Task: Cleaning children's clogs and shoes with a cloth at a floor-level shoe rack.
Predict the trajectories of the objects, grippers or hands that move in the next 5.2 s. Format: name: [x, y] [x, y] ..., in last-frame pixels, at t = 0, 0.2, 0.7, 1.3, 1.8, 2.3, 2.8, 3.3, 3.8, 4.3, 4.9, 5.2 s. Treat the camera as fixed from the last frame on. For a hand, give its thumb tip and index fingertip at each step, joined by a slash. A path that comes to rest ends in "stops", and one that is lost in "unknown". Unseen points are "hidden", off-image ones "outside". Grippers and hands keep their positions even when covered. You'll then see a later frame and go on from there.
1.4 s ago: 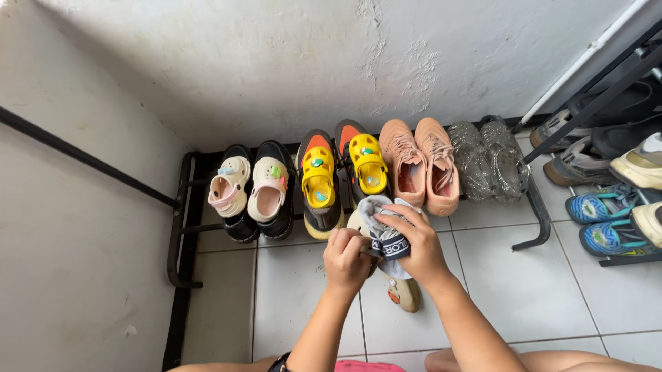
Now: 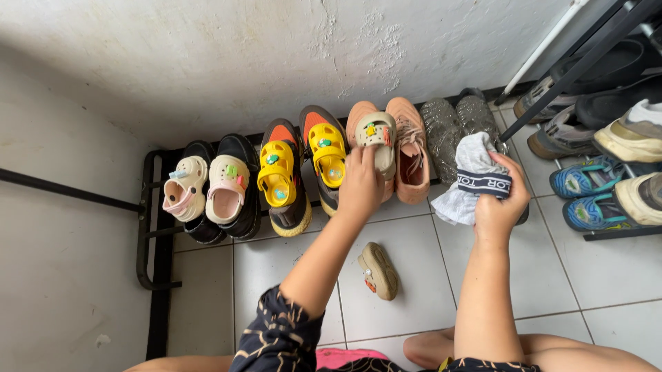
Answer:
beige clog with orange charm: [379, 271] [379, 271] [372, 253] [336, 252] [337, 261] [350, 228] [323, 206] [310, 222] [285, 215] [303, 187] [307, 212] [292, 204]
grey cloth with navy lettered band: [472, 180] [472, 175] [466, 182] [441, 189] [424, 192] [384, 230] [371, 238] [366, 231] [328, 209] [331, 216] [370, 214] [346, 212]
left hand: [375, 173]/[374, 144] [358, 242]/[357, 239] [365, 235]/[367, 246] [352, 250]/[348, 251] [349, 263]/[341, 271] [338, 241]/[356, 231] [307, 237]/[322, 205] [311, 254]/[336, 217] [264, 237]/[322, 203] [252, 229]/[307, 194] [246, 228]/[304, 199] [233, 230]/[298, 203]
right hand: [487, 181]/[490, 153] [488, 179]/[489, 150] [481, 184]/[482, 157] [460, 194]/[454, 163] [442, 196]/[433, 166] [395, 217]/[372, 191] [371, 230]/[360, 207] [374, 210]/[374, 186] [324, 238]/[313, 224] [323, 243]/[310, 229] [371, 218]/[371, 194] [340, 247]/[331, 220]

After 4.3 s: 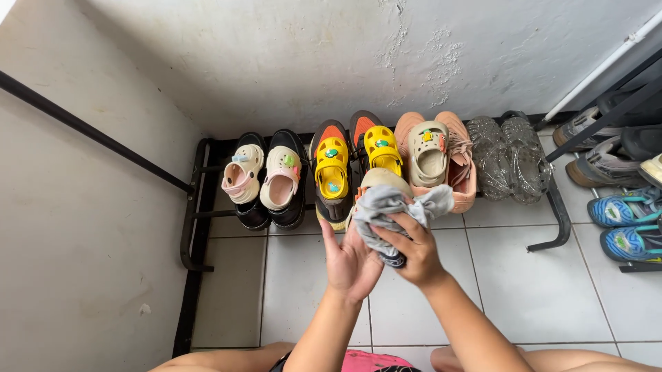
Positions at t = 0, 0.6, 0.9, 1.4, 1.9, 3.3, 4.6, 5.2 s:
beige clog with orange charm: [376, 186] [382, 208] [374, 198] [381, 215] [381, 226] [388, 214] [350, 192] [362, 239]
grey cloth with navy lettered band: [393, 217] [421, 221] [410, 214] [424, 238] [466, 210] [435, 221] [384, 215] [389, 225]
left hand: [320, 221]/[370, 196] [318, 219]/[372, 199] [309, 219]/[372, 200] [364, 252]/[400, 220] [417, 282]/[403, 245] [343, 226]/[388, 209] [339, 213]/[350, 202] [339, 222]/[367, 207]
right hand: [381, 242]/[376, 226] [421, 226]/[425, 203] [399, 246]/[397, 219] [400, 256]/[402, 239] [442, 243]/[439, 212] [442, 209]/[449, 192] [382, 252]/[369, 237] [404, 252]/[391, 226]

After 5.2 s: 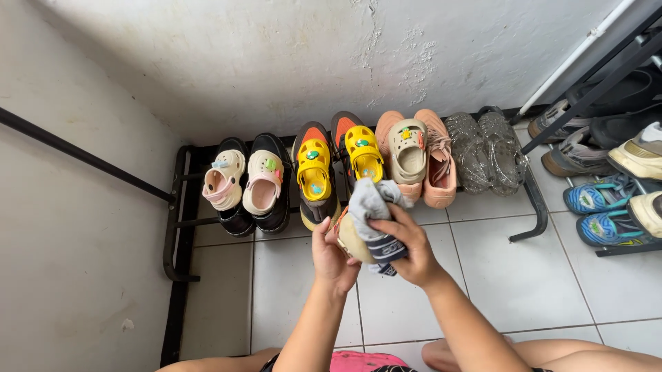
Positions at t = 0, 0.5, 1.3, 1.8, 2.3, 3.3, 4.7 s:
beige clog with orange charm: [352, 236] [362, 281] [381, 293] [330, 216] [369, 195] [367, 216] [380, 225]
grey cloth with navy lettered band: [376, 220] [369, 240] [404, 254] [366, 280] [361, 235] [432, 198] [432, 219]
left hand: [328, 219]/[355, 204] [347, 229]/[355, 253] [369, 289]/[348, 290] [295, 218]/[316, 205] [343, 232]/[363, 212] [353, 247]/[391, 208] [381, 269]/[399, 239]
right hand: [393, 246]/[378, 221] [397, 264]/[379, 249] [402, 230]/[383, 230] [371, 266]/[352, 253] [368, 240]/[366, 222] [401, 233]/[404, 215] [429, 206]/[433, 187]

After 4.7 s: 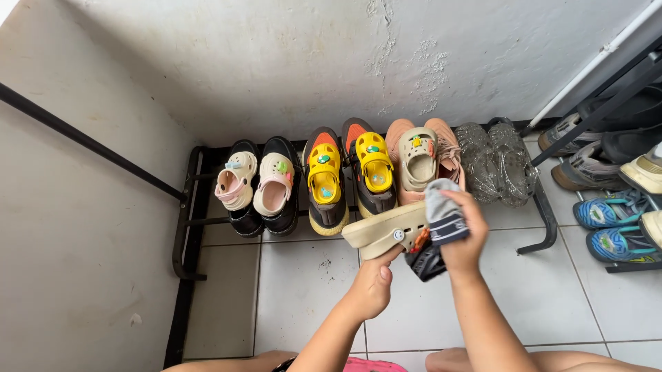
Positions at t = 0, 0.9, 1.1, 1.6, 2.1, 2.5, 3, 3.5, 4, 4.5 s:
beige clog with orange charm: [388, 229] [361, 218] [351, 205] [375, 243] [343, 227] [372, 224] [361, 215] [357, 211] [364, 204] [371, 213]
grey cloth with navy lettered band: [440, 225] [384, 224] [411, 217] [475, 164] [385, 213] [400, 233] [395, 221] [392, 206] [415, 223] [445, 206]
left hand: [388, 273]/[406, 244] [326, 244]/[384, 222] [306, 233]/[364, 200] [351, 228]/[386, 223] [328, 224]/[375, 211] [360, 227]/[391, 216] [351, 226]/[380, 207] [341, 226]/[375, 207] [315, 218]/[356, 200] [370, 221]/[381, 223]
right hand: [437, 212]/[441, 194] [394, 242]/[395, 225] [446, 222]/[446, 209] [541, 149]/[512, 115] [414, 239]/[405, 208] [411, 235]/[403, 216] [402, 230]/[390, 204] [377, 242]/[374, 212] [425, 235]/[423, 217] [454, 211]/[457, 198]

